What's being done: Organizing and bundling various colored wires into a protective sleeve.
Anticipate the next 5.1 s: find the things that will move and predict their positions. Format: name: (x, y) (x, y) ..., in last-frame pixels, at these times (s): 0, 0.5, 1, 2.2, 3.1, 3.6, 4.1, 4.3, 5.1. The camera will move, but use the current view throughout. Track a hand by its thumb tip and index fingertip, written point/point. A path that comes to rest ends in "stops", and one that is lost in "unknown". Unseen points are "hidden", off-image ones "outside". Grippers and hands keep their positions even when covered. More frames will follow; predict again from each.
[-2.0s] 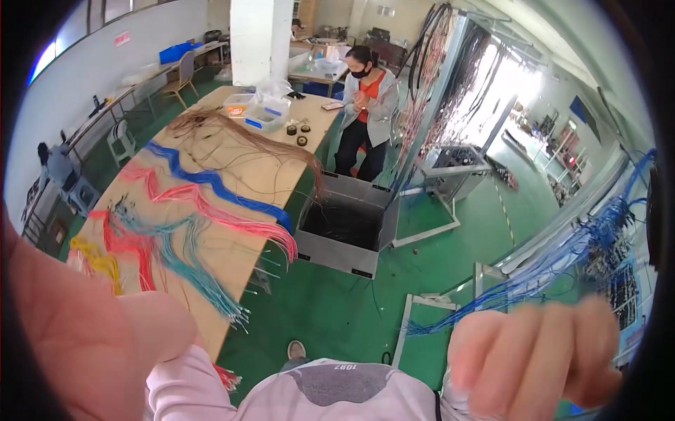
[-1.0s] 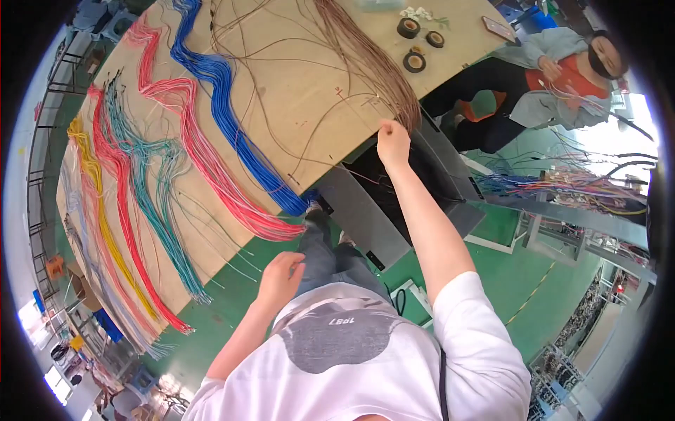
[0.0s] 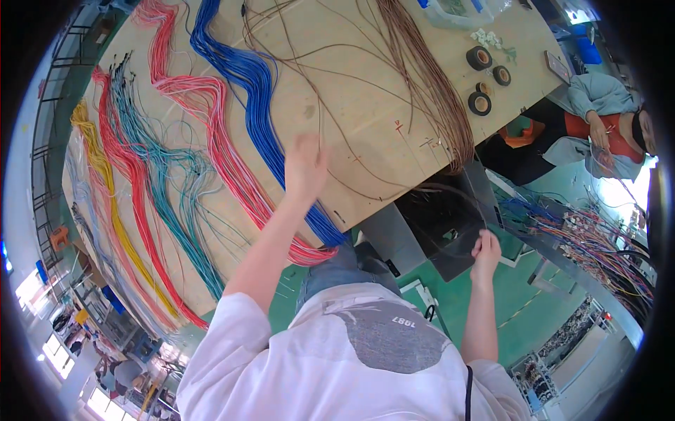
bundle of multicolored wires: (422, 191) (404, 195) (475, 258) (361, 304) (362, 231) (365, 255) (354, 246) (337, 210) (344, 236)
left hand: (325, 150)/(319, 140) (349, 73)/(347, 78) (421, 276)/(421, 279) (342, 320)/(355, 322) (351, 275)/(347, 265) (351, 289)/(353, 294) (344, 287)/(348, 292) (315, 276)/(318, 272) (339, 302)/(347, 305)
right hand: (487, 231)/(482, 233) (465, 266)/(459, 267) (529, 221)/(524, 223) (385, 291)/(355, 302) (365, 243)/(364, 243) (345, 282)/(340, 286) (340, 269)/(336, 277) (328, 245)/(331, 242) (345, 235)/(345, 245)

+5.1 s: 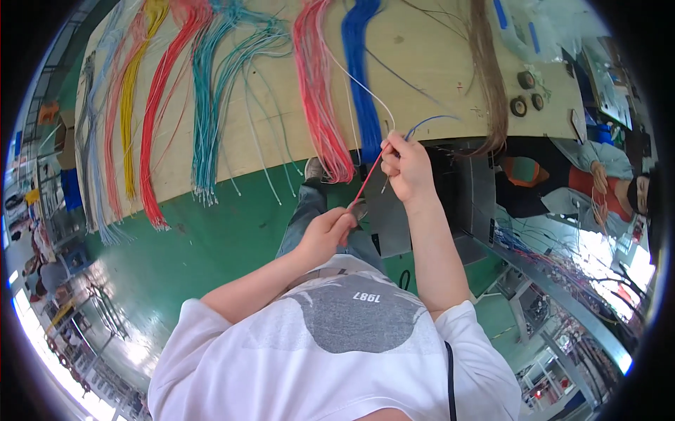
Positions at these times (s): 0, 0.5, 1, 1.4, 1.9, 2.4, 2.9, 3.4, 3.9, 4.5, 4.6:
bundle of multicolored wires: (392, 135) (368, 166) (331, 112) (322, 84) (233, 124) (226, 142) (229, 149) (188, 173) (156, 163) stops
left hand: (349, 217)/(354, 227) (315, 207)/(332, 209) (265, 204)/(275, 208) (241, 192)/(248, 195) (212, 178)/(219, 187) (162, 183)/(154, 176) (135, 160)/(137, 159) (137, 160)/(137, 160) (144, 182)/(145, 182) (147, 180)/(155, 178) (150, 178)/(158, 176)
right hand: (394, 134)/(391, 144) (353, 181)/(344, 198) (307, 144)/(311, 144) (304, 121)/(309, 121) (216, 135)/(211, 145) (212, 150)/(207, 163) (223, 149)/(217, 168) (184, 184)/(178, 202) (154, 167)/(147, 178) (155, 159)/(153, 174) (158, 161)/(155, 176)

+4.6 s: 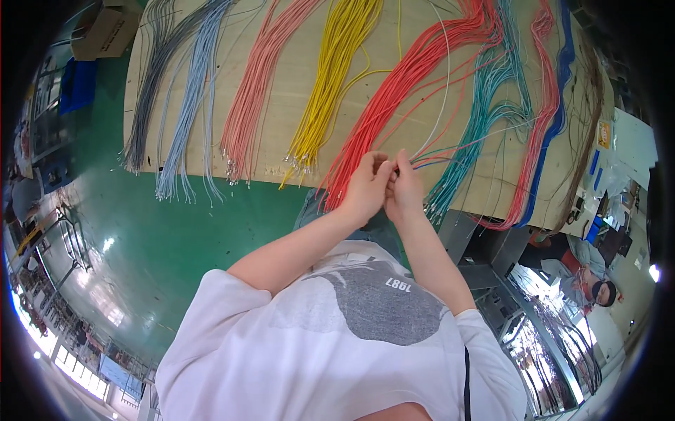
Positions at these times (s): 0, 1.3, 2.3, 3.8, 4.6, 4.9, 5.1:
bundle of multicolored wires: (424, 158) (442, 161) (442, 169) (434, 160) (465, 191) (497, 170) (529, 196)
left hand: (390, 164)/(389, 161) (401, 161)/(402, 167) (284, 98)/(285, 96) (170, 72)/(166, 73) (264, 10)/(279, 17) (504, 168)/(505, 176) (533, 201)/(532, 207)
right hand: (410, 150)/(400, 166) (424, 150)/(415, 159) (428, 162)/(420, 174) (427, 161)/(417, 174) (446, 179)/(432, 188) (477, 215)/(455, 219) (502, 239)/(489, 243)

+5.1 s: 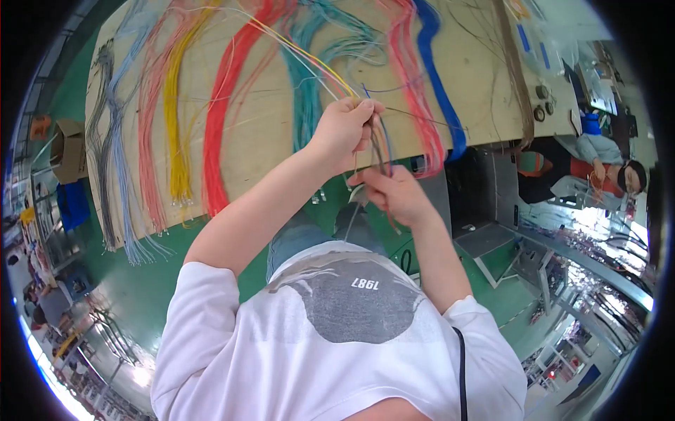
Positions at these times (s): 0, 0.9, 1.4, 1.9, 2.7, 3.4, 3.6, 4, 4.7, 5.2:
bundle of multicolored wires: (361, 101) (393, 106) (486, 298) (516, 279) (493, 245) (427, 243) (398, 244) (430, 241) (479, 170) (446, 190)
left hand: (370, 102)/(381, 110) (398, 163)/(399, 149) (485, 299)/(472, 291) (501, 284)/(484, 287) (480, 261)/(477, 262) (474, 234)/(466, 242) (436, 255)/(419, 263) (475, 228)/(471, 239) (503, 142)/(505, 152) (441, 200)/(441, 210)
right hand: (368, 170)/(358, 185) (398, 141)/(397, 151) (487, 306)/(482, 314) (544, 284)/(543, 264) (498, 255)/(484, 260) (419, 389)/(412, 385) (436, 310)/(430, 304) (439, 323)/(420, 329) (379, 358)/(376, 351) (442, 193)/(439, 192)

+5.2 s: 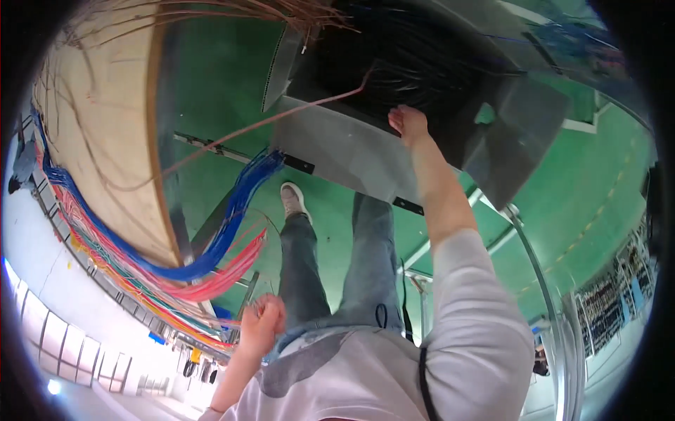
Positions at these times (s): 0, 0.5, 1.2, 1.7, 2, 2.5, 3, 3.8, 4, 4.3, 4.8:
bundle of multicolored wires: (237, 328) (252, 327) outside outside outside outside outside outside outside stops
black protective sleeve: hidden (384, 108) outside hidden outside hidden hidden outside hidden hidden hidden
left hand: (275, 299)/(281, 315) (293, 297)/(303, 304) outside outside outside outside outside outside outside outside outside
right hand: (398, 106)/(395, 108) (419, 102)/(416, 103) outside unknown

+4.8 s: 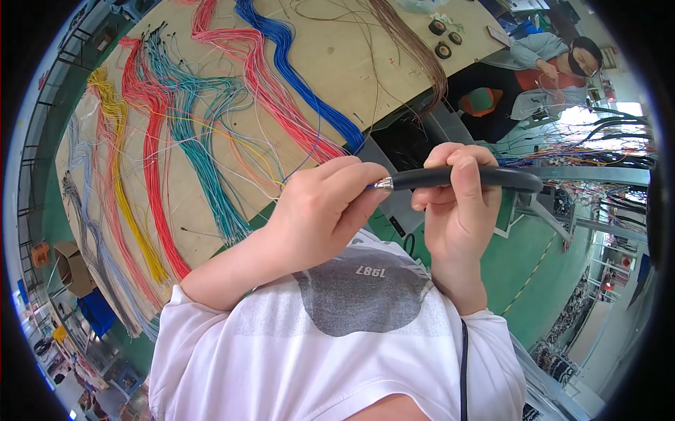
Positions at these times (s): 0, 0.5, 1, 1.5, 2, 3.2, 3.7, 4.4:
bundle of multicolored wires: (374, 186) (384, 200) (381, 200) (385, 200) (392, 194) (392, 193) (396, 192) (423, 201)
black protective sleeve: (517, 180) (520, 195) (505, 199) (493, 205) (498, 205) (483, 164) (469, 143) (493, 186)
left hand: (376, 198)/(380, 181) (386, 212)/(384, 192) (387, 214)/(372, 201) (395, 218)/(382, 201) (393, 208)/(374, 202) (398, 149)/(410, 171) (396, 138)/(412, 186) (419, 185)/(415, 191)
right hand: (469, 159)/(452, 159) (472, 181)/(461, 174) (468, 185)/(447, 176) (469, 188)/(449, 174) (448, 192)/(445, 172) (418, 171)/(411, 167) (449, 158)/(428, 160) (525, 165)/(506, 179)

